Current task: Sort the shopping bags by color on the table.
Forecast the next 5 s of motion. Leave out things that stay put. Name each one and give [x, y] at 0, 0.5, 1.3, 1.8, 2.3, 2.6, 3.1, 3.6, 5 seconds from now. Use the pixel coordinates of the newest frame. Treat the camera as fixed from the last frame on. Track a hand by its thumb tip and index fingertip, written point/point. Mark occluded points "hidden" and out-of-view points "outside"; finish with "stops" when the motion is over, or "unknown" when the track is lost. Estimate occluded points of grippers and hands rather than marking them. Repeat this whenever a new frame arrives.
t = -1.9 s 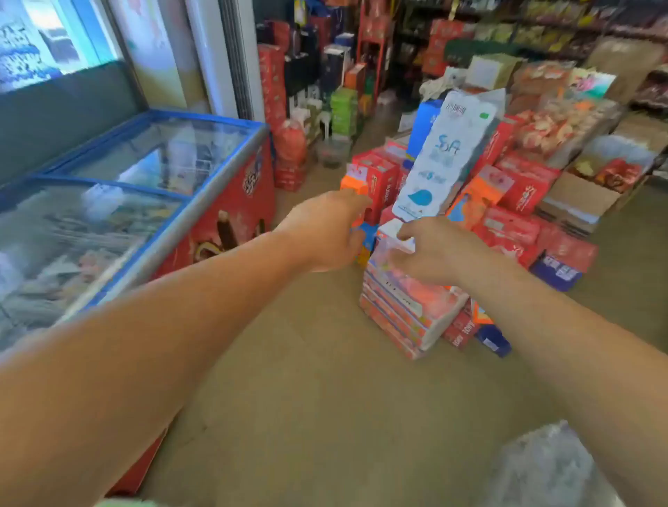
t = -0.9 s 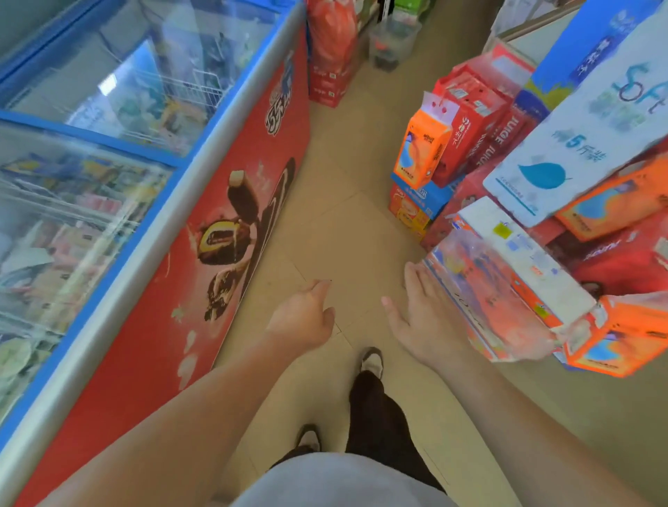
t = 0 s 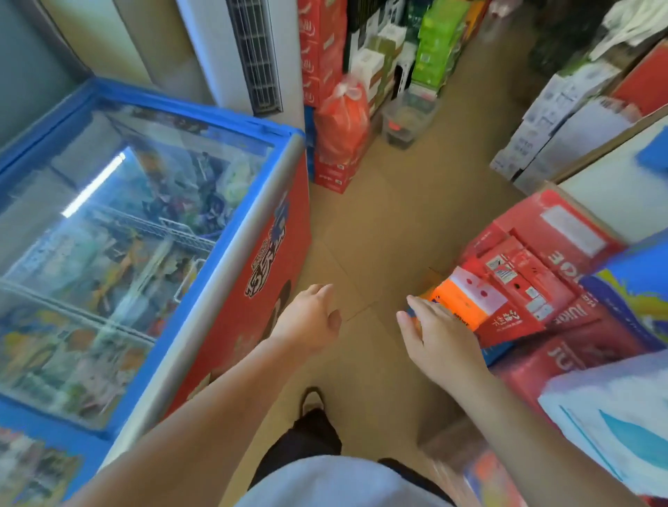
left hand: [335, 311]/[330, 283] [392, 175]/[389, 163] [458, 57]/[452, 60] [550, 46]/[549, 46] [610, 27]/[609, 31] outside outside outside outside
right hand: [405, 314]/[410, 301] [442, 168]/[444, 184] [495, 55]/[491, 76] [577, 53]/[584, 66] [629, 52]/[641, 63] [667, 56]/outside outside outside outside

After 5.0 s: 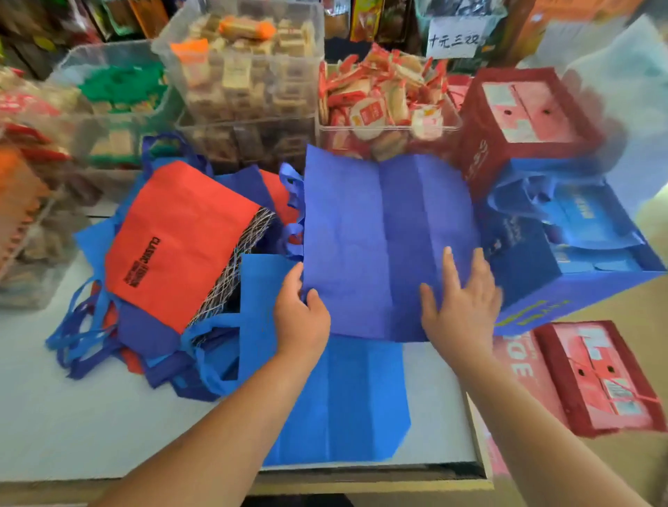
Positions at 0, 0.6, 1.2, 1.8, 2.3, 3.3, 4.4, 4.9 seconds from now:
purple shopping bag: [388, 246] [392, 269] [392, 274] stops
light blue shopping bag: [334, 376] [312, 365] [171, 357] outside outside outside stops
red bag with black patterned trim: [186, 246] [186, 246] [186, 246] [186, 246] [186, 246] [174, 242] [238, 249] [250, 399]
left hand: [312, 293]/[305, 261] [261, 401]/[242, 395] [88, 392]/[74, 370] outside outside [171, 297]/[161, 312] [194, 322]/[179, 312] [138, 370]/[130, 362]
right hand: [427, 288]/[450, 256] [352, 335]/[365, 316] [204, 393]/[217, 357] outside/[11, 409] outside [211, 336]/[218, 323] [207, 326]/[204, 323] [202, 424]/[223, 378]

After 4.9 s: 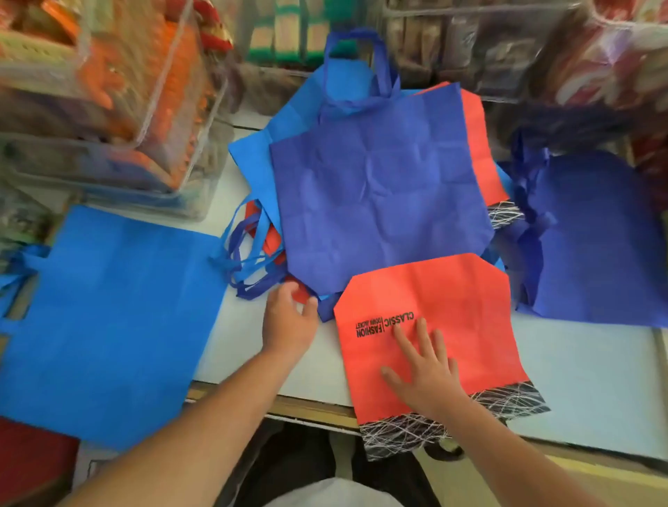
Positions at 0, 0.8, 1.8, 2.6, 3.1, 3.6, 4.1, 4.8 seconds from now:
purple shopping bag: [378, 188] [381, 168] [603, 172] [575, 224] stops
light blue shopping bag: [266, 152] [266, 152] [266, 152] [335, 181] [340, 180] [257, 313] [135, 306] [129, 314]
red bag with black patterned trim: [482, 152] [482, 152] [482, 152] [482, 152] [482, 152] [482, 152] [482, 152] [410, 178]
left hand: [315, 300]/[303, 290] [289, 229]/[290, 215] [481, 271]/[476, 241] [319, 270]/[306, 278] [300, 244]/[297, 249] [133, 398]/[137, 407] [129, 396]/[112, 426] [365, 273]/[350, 264]
right hand: [382, 366]/[394, 323] [441, 216]/[470, 196] [648, 251]/outside [429, 273]/[429, 250] [402, 247]/[426, 222] [296, 300]/[321, 290] [178, 341]/[194, 317] [395, 296]/[402, 288]

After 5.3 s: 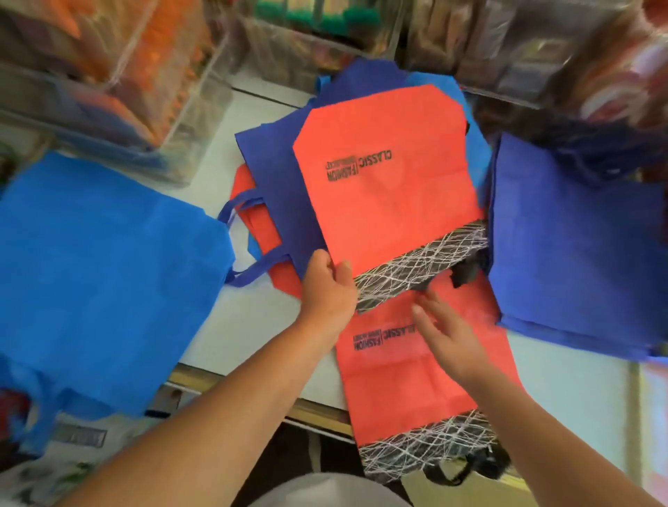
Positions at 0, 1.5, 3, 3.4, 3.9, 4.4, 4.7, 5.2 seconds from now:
red bag with black patterned trim: [388, 193] [414, 368] stops
purple shopping bag: [287, 188] [344, 167] [569, 260] stops
red bag with black patterned trim: [261, 230] [261, 230] [328, 205] [319, 191] [284, 216] [278, 188] [351, 275] [396, 337]
red bag with black patterned trim: hidden hidden [316, 127] [231, 146] [225, 185] [220, 220] stops
left hand: [343, 263]/[337, 274] [299, 207]/[294, 211] [307, 267]/[287, 273] [275, 230]/[270, 242] [218, 261]/[223, 281] [215, 193]/[225, 204] [300, 349]/[301, 364] [237, 308]/[229, 311]
right hand: [414, 306]/[409, 298] [397, 312]/[409, 288] [394, 308]/[408, 269] [392, 314]/[403, 279] [370, 320]/[381, 291] [350, 231]/[342, 224] [416, 347]/[423, 356] [361, 376]/[372, 336]

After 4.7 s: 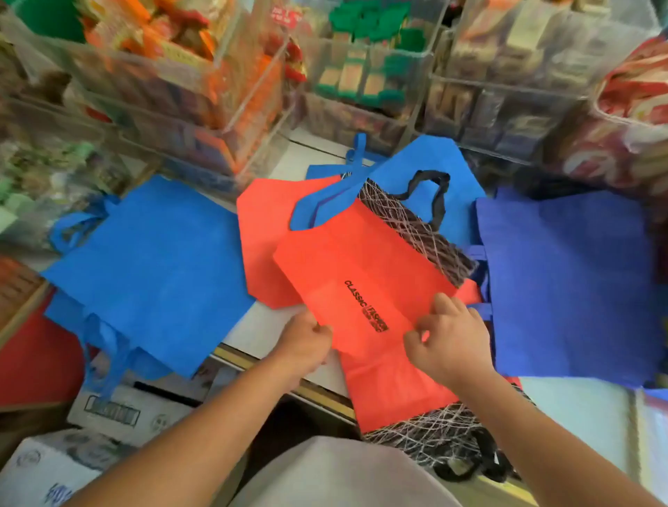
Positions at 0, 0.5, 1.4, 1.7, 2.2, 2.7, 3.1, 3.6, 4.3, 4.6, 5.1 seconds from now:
red bag with black patterned trim: [371, 272] [404, 338] [409, 348] [409, 348] [405, 341] [383, 338] stops
light blue shopping bag: [433, 183] [433, 183] [396, 187] [401, 190] [387, 178] [264, 234] [166, 265] [149, 271] stops
left hand: [326, 326]/[326, 337] [277, 298]/[270, 301] [350, 237]/[337, 238] [347, 248]/[338, 252] [302, 221]/[301, 230] [209, 289]/[208, 300] [82, 322]/[85, 329] [124, 295]/[110, 285] [279, 258]/[276, 265] [336, 249]/[312, 245] [329, 222]/[323, 235]
right hand: [418, 329]/[423, 340] [372, 367]/[384, 337] [405, 314]/[419, 299] [409, 317]/[421, 295] [393, 340]/[402, 296] [337, 301]/[344, 281] [258, 293]/[276, 272] [265, 291]/[272, 275] [372, 309]/[380, 298] [397, 330]/[403, 307] [396, 331]/[404, 304]

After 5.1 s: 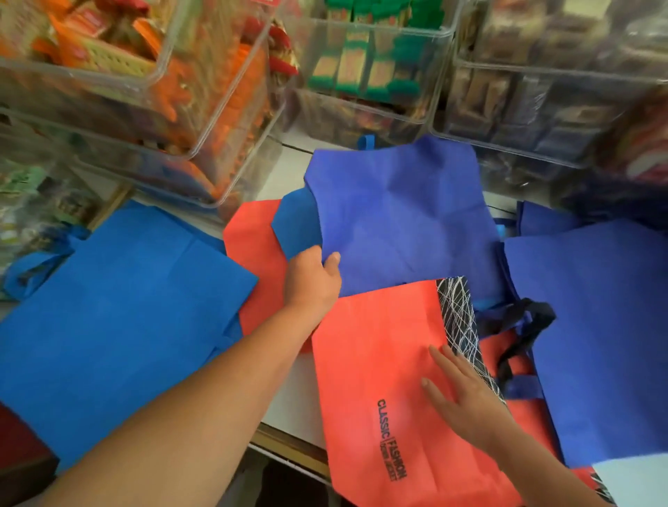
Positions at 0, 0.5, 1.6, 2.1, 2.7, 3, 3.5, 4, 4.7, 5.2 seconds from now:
purple shopping bag: [402, 217] [357, 208] [555, 316] [629, 373] [643, 328] [594, 323] stops
light blue shopping bag: [295, 222] [295, 222] [295, 222] [295, 222] [295, 222] [376, 236] [289, 201] [153, 322] [122, 331] [114, 336]
left hand: [334, 254]/[327, 271] [279, 254]/[285, 252] [477, 374]/[469, 374] [495, 373]/[488, 379] [322, 312]/[317, 300] [317, 285]/[313, 286] [213, 216]/[218, 217] [17, 381]/[34, 379] [215, 364]/[199, 327] [325, 313]/[314, 299]
right hand: [421, 384]/[429, 346] [426, 272]/[421, 251] [569, 407]/[591, 379] [597, 445]/[610, 409] [554, 374]/[574, 374] [405, 371]/[418, 345] [409, 373]/[425, 351] [282, 376]/[311, 339] [272, 351]/[283, 325] [421, 377]/[434, 367]

